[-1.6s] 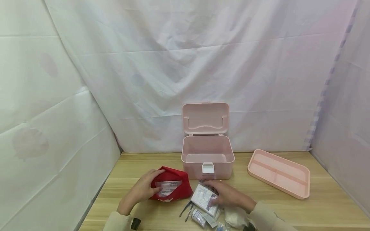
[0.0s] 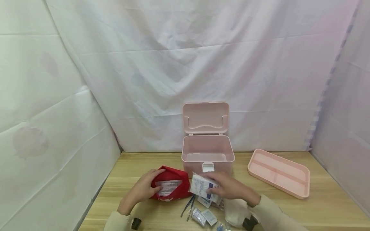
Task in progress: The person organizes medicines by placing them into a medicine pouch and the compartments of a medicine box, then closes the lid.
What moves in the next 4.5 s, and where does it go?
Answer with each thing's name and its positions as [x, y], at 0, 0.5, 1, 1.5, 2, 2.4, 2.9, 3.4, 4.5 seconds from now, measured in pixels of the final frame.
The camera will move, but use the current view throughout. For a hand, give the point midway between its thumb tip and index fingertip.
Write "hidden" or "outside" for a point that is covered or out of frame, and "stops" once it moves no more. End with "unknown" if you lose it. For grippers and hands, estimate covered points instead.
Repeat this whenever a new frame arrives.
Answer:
white gauze packet with blue label: [204, 187] [198, 185] [188, 179] [178, 174] [169, 168] [163, 170] [163, 169] [164, 170] [163, 178]
right hand: [202, 186] [196, 183] [187, 177] [178, 172] [169, 167] [163, 170] [163, 169] [164, 170] [163, 180]

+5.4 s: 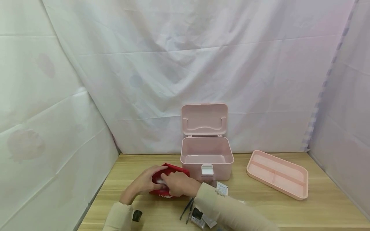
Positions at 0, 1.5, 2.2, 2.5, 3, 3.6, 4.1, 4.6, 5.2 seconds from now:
white gauze packet with blue label: [162, 182] [170, 183] stops
wrapped bandage roll: [198, 221] [198, 221] [198, 221] [198, 221] [198, 220] [197, 219] [197, 215] [194, 199] [190, 187]
right hand: [165, 191] [176, 182] [198, 202] [197, 209] [194, 215] [193, 218] [191, 215] [190, 199] [185, 187]

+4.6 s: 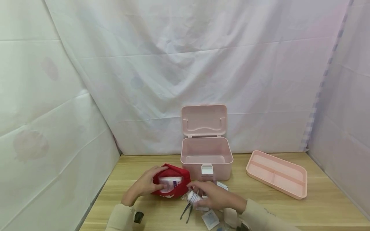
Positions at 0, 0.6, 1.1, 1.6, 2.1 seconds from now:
wrapped bandage roll: [194, 198] [190, 186] [186, 177] [179, 170] [170, 168]
right hand: [190, 198] [185, 186] [182, 177] [175, 169] [165, 167]

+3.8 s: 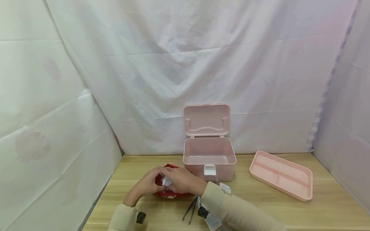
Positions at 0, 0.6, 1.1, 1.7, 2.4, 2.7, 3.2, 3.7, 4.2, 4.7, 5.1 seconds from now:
wrapped bandage roll: [167, 182] [167, 183] [168, 185] [168, 187] [173, 190] stops
right hand: [162, 182] [163, 184] [165, 186] [166, 190] [178, 184] [187, 189] [200, 196] [202, 202] [202, 205] stops

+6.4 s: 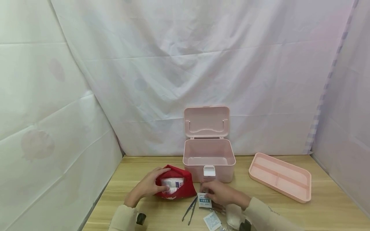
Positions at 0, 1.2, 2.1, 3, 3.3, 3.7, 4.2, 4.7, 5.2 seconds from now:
small white and blue wipe sachet: [205, 200] [197, 187] [185, 176] [179, 174] [178, 178] [176, 182] [176, 183] stops
right hand: [202, 197] [196, 184] [185, 173] [178, 172] [176, 176] [176, 180] [180, 184] [180, 186] [181, 188]

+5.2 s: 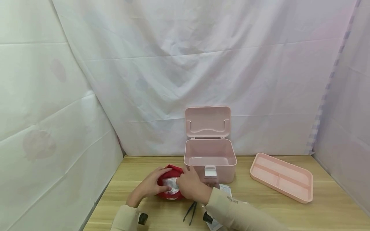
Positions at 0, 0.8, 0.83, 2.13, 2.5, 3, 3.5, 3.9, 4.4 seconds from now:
right hand: [182, 188] [182, 188] [182, 188] [206, 201] [211, 212] [214, 224] stops

